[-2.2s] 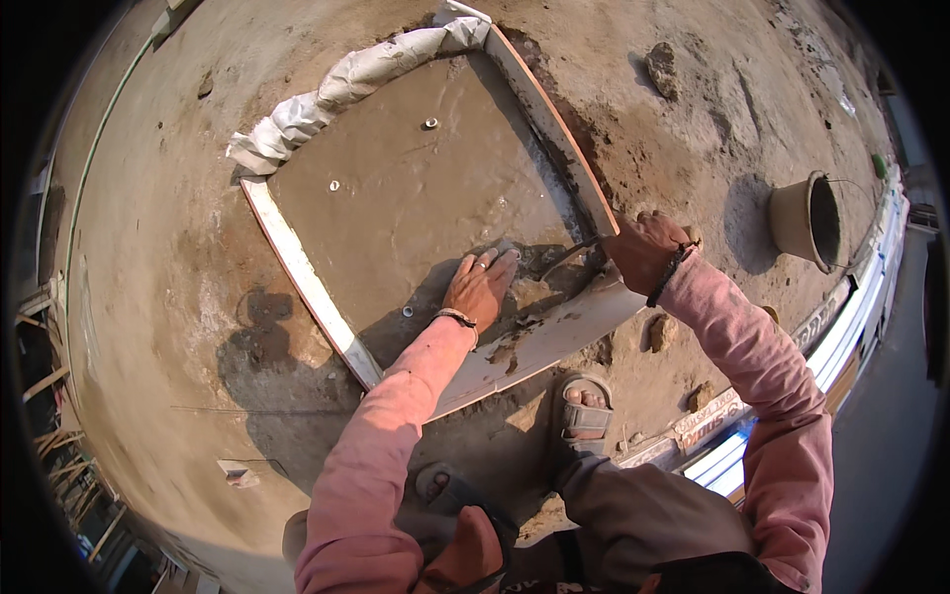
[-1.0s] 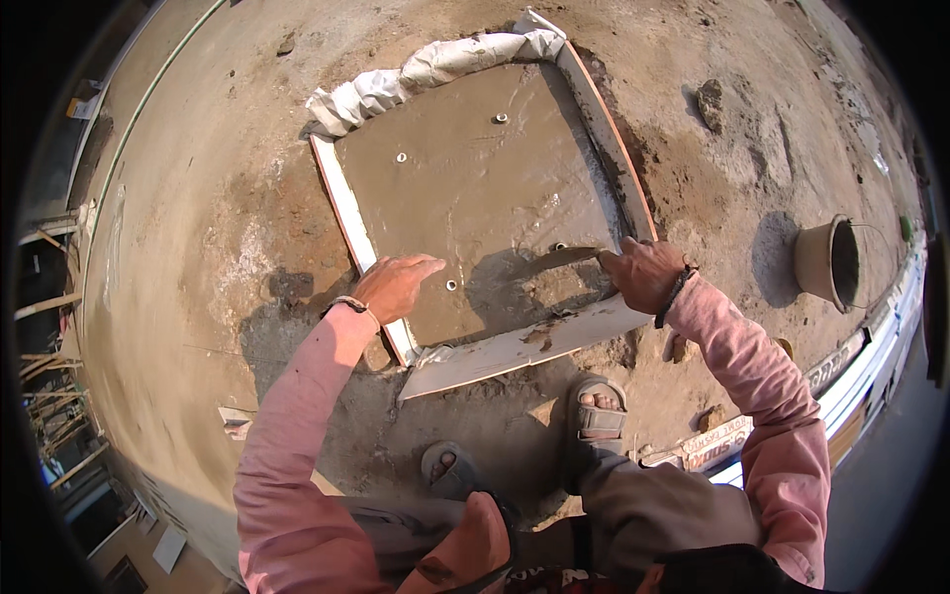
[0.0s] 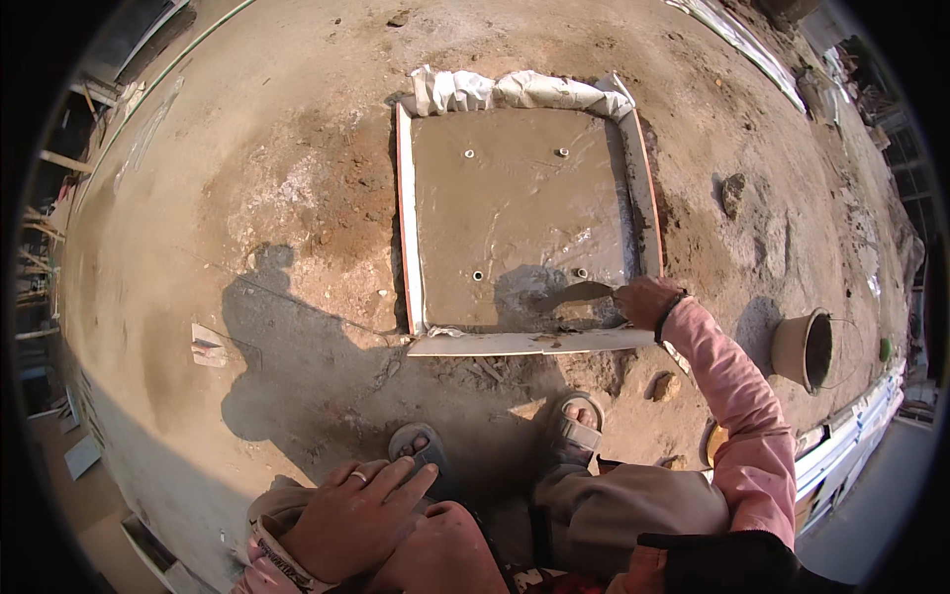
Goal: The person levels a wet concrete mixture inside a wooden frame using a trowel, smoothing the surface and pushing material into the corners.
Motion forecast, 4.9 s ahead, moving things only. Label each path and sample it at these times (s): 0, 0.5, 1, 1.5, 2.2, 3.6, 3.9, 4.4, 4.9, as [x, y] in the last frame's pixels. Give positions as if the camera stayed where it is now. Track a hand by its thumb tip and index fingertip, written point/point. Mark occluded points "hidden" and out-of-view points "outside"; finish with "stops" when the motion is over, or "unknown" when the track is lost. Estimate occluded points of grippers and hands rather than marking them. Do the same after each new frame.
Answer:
metal masonry trowel: [582, 293] [547, 274] [527, 241] [499, 227] [543, 175] [594, 201] [523, 200] [594, 213] [525, 221]
left hand: [416, 520]/[425, 474] [419, 527]/[424, 481] [421, 527]/[428, 476] [409, 527]/[416, 472] [407, 518]/[418, 461] [402, 523]/[418, 465] [401, 520]/[418, 462] [402, 528]/[412, 467] [401, 530]/[407, 468]
right hand: [630, 300]/[627, 299] [595, 278]/[594, 278] [574, 253]/[571, 247] [549, 240]/[549, 235] [547, 214]/[549, 221] [583, 222]/[580, 236] [518, 233]/[529, 239] [585, 256]/[590, 254] [545, 270]/[553, 257]

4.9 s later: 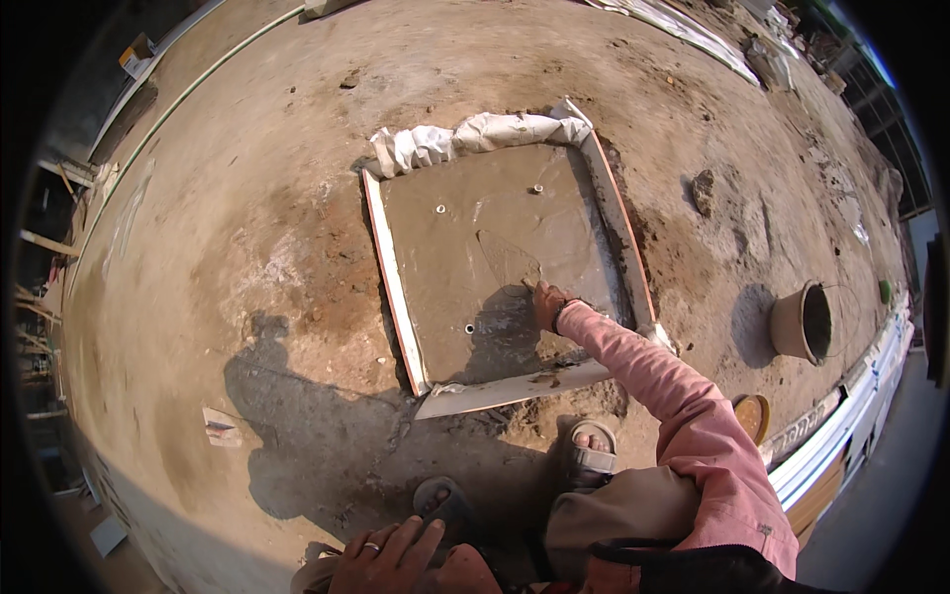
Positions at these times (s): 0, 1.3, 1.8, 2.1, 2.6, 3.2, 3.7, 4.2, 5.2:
metal masonry trowel: [512, 263] [517, 245] [587, 215] [592, 189] [521, 199] [499, 202] [486, 207] [464, 255] [441, 258]
left hand: [436, 579]/[433, 525] [439, 573]/[441, 520] [439, 568]/[444, 511] [440, 562]/[443, 508] [438, 559]/[448, 505] [447, 566]/[447, 510] [449, 568]/[444, 512] [453, 568]/[450, 513] [453, 570]/[454, 516]
right hand: [539, 308]/[545, 293] [539, 297]/[542, 290] [592, 264]/[596, 263] [591, 251]/[592, 244] [503, 252]/[505, 246] [514, 238]/[518, 237] [508, 256]/[507, 254] [514, 295]/[507, 284] [496, 302]/[487, 290]

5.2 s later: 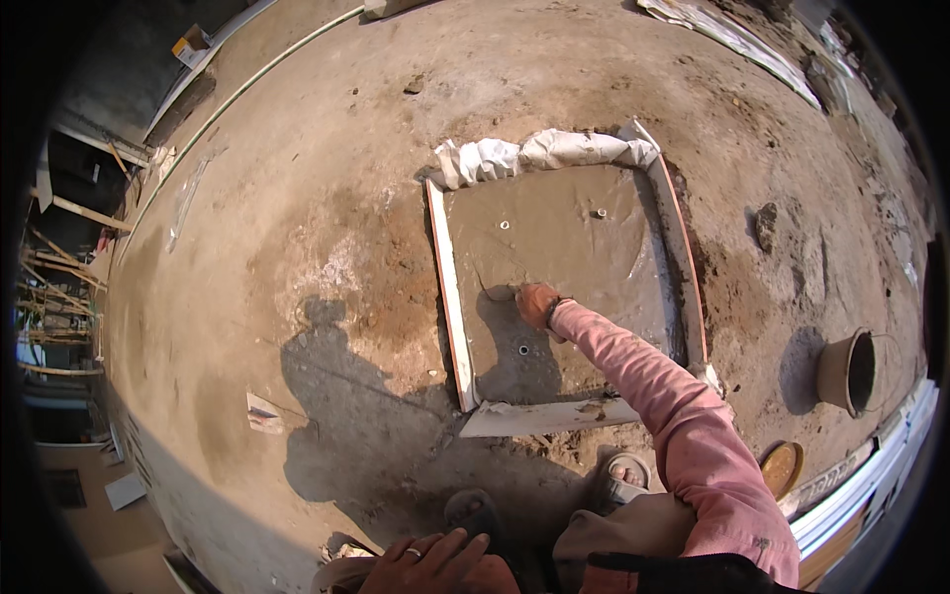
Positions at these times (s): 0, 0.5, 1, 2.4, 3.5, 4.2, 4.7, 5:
metal masonry trowel: [494, 276] [536, 203] [471, 210] [641, 216] [496, 260] [509, 338] [548, 316] [588, 345]
left hand: [469, 587]/[479, 540] [471, 592]/[470, 544] [477, 592]/[471, 543] outside/[485, 549] outside/[489, 564] outside/[493, 563] outside/[482, 563] outside/[476, 563]
right hand: [546, 324]/[538, 312] [555, 229]/[563, 237] [497, 229]/[504, 231] [639, 248]/[643, 249] [531, 288]/[530, 274] [554, 332]/[557, 333] [600, 323]/[594, 319] [635, 335]/[626, 332]

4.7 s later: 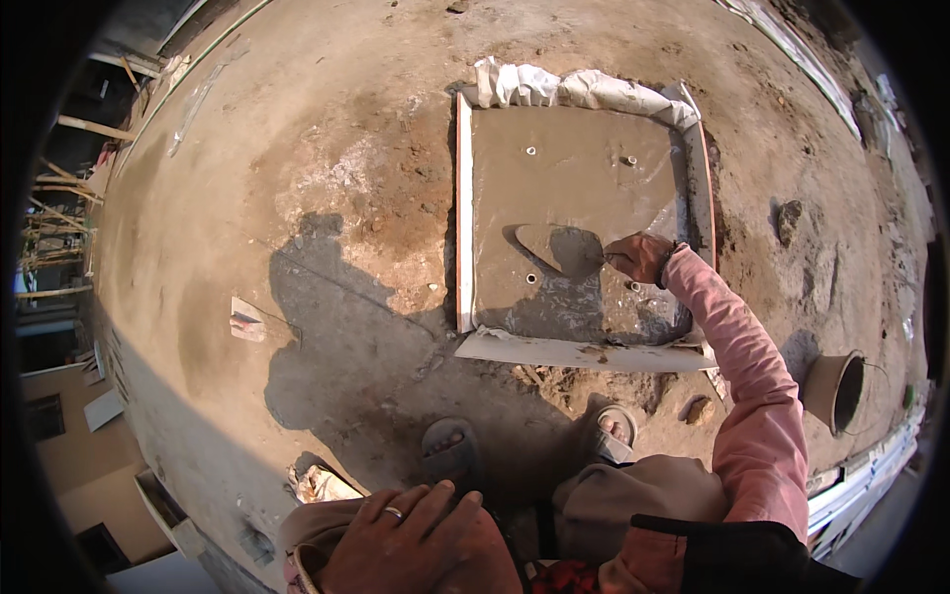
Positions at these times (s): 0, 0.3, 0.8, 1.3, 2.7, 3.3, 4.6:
metal masonry trowel: [561, 249] [596, 288] [646, 323] [673, 294] [850, 358] [826, 274] [594, 224]
left hand: [456, 557]/[471, 498] [449, 555]/[464, 498] [459, 553]/[477, 500] [442, 543]/[463, 489] [527, 389]/[535, 352] [560, 427]/[576, 374] [563, 542]/[612, 514]
right hand: [613, 266]/[607, 262] [646, 287]/[636, 283] [688, 314]/[677, 314] [726, 308]/[725, 302] [818, 339]/[818, 344] [820, 305]/[816, 302] [630, 276]/[632, 264]

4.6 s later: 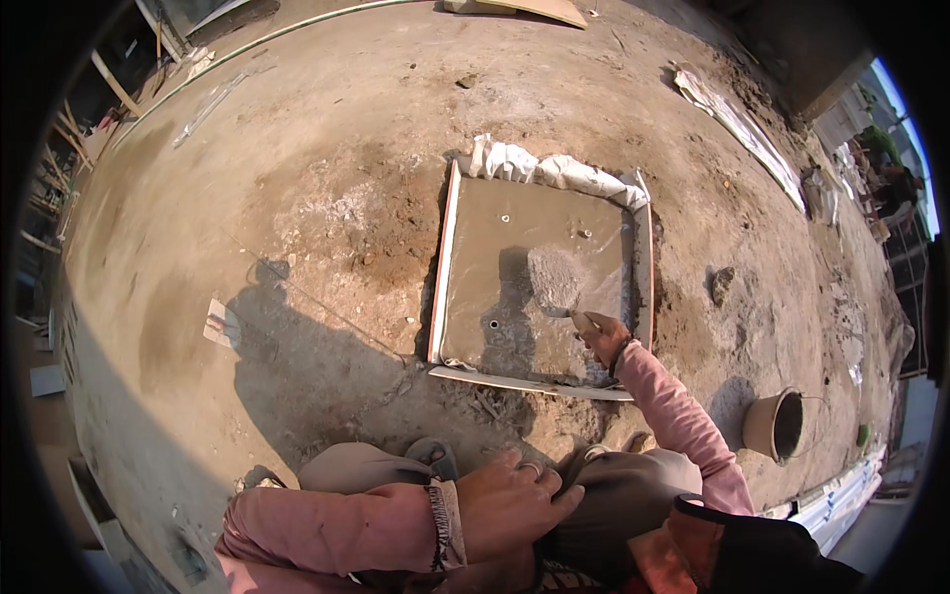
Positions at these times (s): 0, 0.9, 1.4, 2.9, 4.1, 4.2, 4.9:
metal masonry trowel: [554, 281] [619, 289] [640, 258] [756, 347] [632, 248] [625, 249] [584, 223]
left hand: [537, 512]/[577, 486] [540, 515]/[578, 491] [549, 509]/[589, 485] [556, 472]/[574, 436] [512, 493]/[555, 461] [513, 494]/[556, 462] [509, 502]/[551, 464]
right hand: [581, 323]/[582, 316] [634, 321]/[635, 320] [661, 288]/[660, 280] [750, 381]/[748, 373] [632, 264]/[632, 274] [634, 266]/[634, 276] [596, 236]/[596, 244]

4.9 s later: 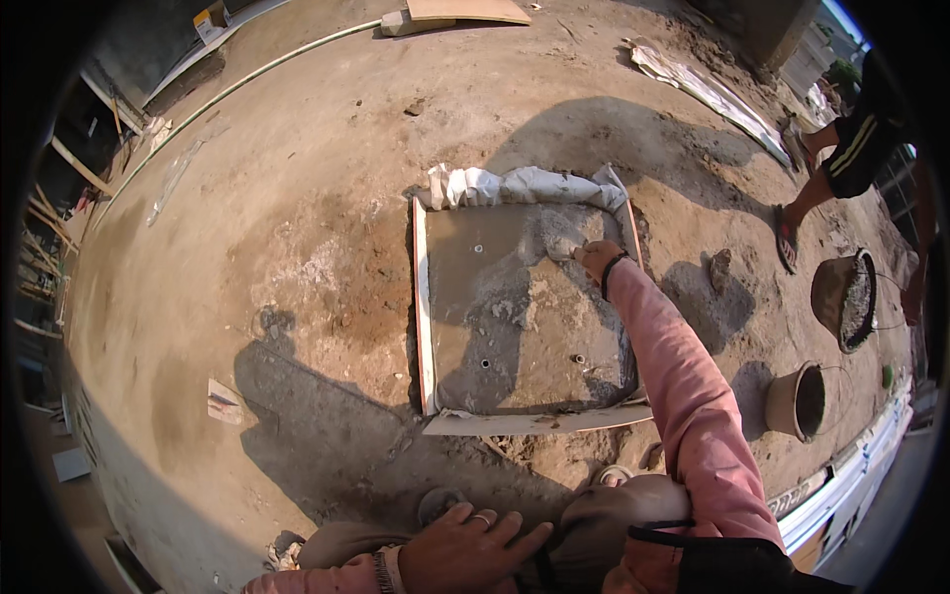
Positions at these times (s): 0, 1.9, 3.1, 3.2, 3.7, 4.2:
metal masonry trowel: [561, 238] [753, 317] [516, 239] [521, 241] [475, 237] [457, 243]
left hand: [508, 566]/[545, 526] [527, 528]/[560, 487] [486, 556]/[532, 519] [481, 564]/[527, 523] [470, 577]/[520, 534] [482, 582]/[520, 533]
right hand: [576, 249]/[578, 257] [734, 328]/[735, 330] [533, 256]/[538, 260] [536, 262]/[543, 264] [493, 252]/[502, 255] [472, 253]/[481, 261]

